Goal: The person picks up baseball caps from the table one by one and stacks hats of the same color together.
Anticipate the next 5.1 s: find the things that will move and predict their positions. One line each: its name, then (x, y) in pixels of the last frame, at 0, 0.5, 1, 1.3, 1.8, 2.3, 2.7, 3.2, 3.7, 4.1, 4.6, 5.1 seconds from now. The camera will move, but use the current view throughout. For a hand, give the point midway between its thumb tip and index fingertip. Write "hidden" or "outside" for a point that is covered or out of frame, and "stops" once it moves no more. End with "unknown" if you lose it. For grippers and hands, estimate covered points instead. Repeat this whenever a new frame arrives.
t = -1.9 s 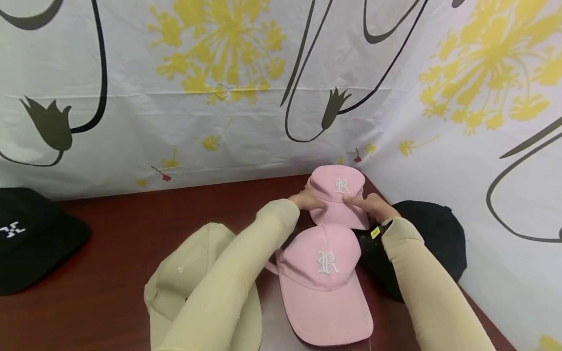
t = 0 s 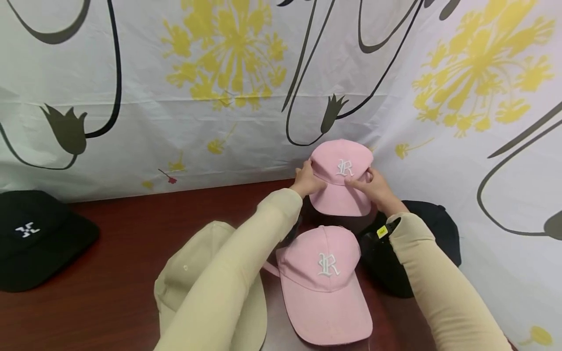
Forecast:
pink baseball cap: (342, 176) (344, 173) (341, 176) (336, 182) (333, 198) (331, 225) (328, 246) (326, 267) (324, 271) (323, 272) (323, 273) (330, 276)
left hand: (322, 172) (323, 168) (320, 168) (314, 172) (310, 186) (308, 210) (304, 228) (302, 251) (302, 255) (301, 262) (303, 262) (306, 237)
right hand: (360, 173) (363, 168) (366, 169) (360, 173) (358, 188) (357, 212) (354, 232) (353, 254) (351, 260) (350, 265) (351, 266) (372, 257)

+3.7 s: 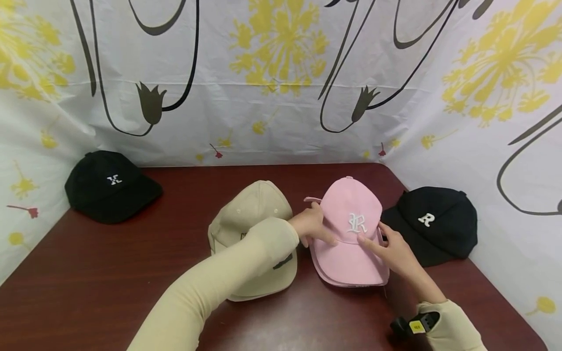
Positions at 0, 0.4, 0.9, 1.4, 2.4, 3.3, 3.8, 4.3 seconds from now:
left hand: (330, 221) (329, 227) (331, 227) (336, 205) (385, 199) (412, 202) (417, 207) unknown
right hand: (373, 229) (372, 233) (373, 235) (393, 227) (436, 218) (456, 224) (464, 232) unknown

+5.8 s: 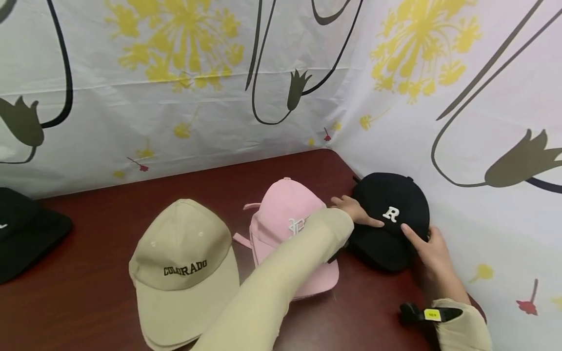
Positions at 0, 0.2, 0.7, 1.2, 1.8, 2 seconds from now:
black cap with letter R: hidden (392, 219) (392, 207) (372, 193) (328, 188) (314, 188)

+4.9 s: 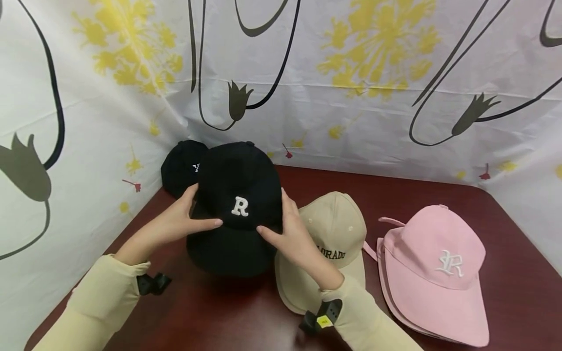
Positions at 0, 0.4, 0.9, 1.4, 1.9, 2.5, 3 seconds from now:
black cap with letter R: (235, 208) (220, 233) (220, 248) stops
left hand: (214, 200) (206, 224) (206, 244) (206, 247) (204, 240) (201, 209) (200, 188)
right hand: (275, 206) (256, 224) (253, 236) (256, 235) (259, 229) (252, 206) (237, 184)

